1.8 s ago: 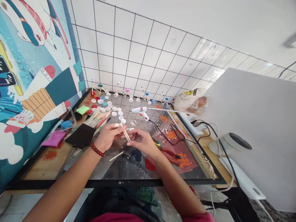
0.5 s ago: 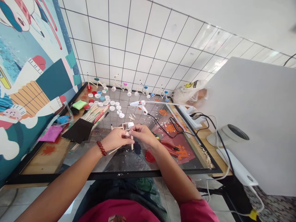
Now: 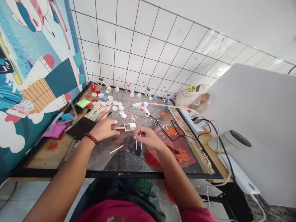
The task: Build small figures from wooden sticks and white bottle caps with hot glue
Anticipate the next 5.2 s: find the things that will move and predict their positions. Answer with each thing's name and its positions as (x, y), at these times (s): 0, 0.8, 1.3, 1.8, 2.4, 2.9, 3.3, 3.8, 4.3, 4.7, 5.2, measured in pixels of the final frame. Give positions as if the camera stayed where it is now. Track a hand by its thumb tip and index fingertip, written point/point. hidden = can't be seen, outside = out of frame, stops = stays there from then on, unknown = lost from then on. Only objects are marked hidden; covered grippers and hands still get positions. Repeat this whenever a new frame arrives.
short wooden stick: (136, 142) (126, 119) (125, 120) (125, 120) (121, 123) (124, 124) stops
short wooden stick: (141, 144) (135, 139) (135, 139) (135, 139) (135, 139) (135, 139) (137, 135) (130, 122) stops
left hand: (120, 132)/(118, 126) (120, 131)/(119, 129) (120, 130)/(119, 129) (120, 129)/(119, 129) (123, 124)/(124, 123) (123, 123)/(123, 125) stops
right hand: (134, 137)/(137, 138) (124, 118)/(125, 119) (124, 119)/(125, 119) (124, 120)/(124, 120) (123, 121)/(123, 121) (132, 125)/(131, 125) (141, 138)/(140, 140) (129, 124)/(130, 123) (128, 124)/(129, 124) stops

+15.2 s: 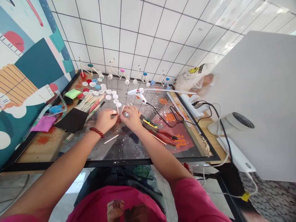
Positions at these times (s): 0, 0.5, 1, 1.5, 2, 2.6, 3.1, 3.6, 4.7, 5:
left hand: (118, 115)/(118, 116) (118, 115)/(118, 116) (118, 115)/(118, 117) (118, 115)/(118, 117) (118, 115)/(118, 117) (118, 115)/(119, 117) (118, 115)/(118, 117) (118, 115)/(119, 117) (113, 114)/(116, 109) (116, 111)/(117, 108)

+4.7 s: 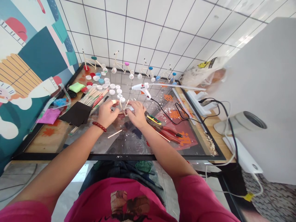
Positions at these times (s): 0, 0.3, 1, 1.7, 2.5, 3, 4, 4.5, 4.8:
left hand: (116, 109)/(120, 104) (120, 106)/(121, 103) (122, 107)/(122, 109) stops

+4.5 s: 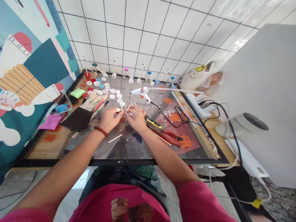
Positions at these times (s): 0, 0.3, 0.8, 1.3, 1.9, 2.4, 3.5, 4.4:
left hand: (122, 112)/(123, 114) (122, 112)/(123, 114) (122, 112)/(123, 114) (111, 115)/(120, 111) (122, 113)/(123, 112) (121, 113)/(124, 113) (121, 112)/(122, 113) (121, 115)/(123, 114)

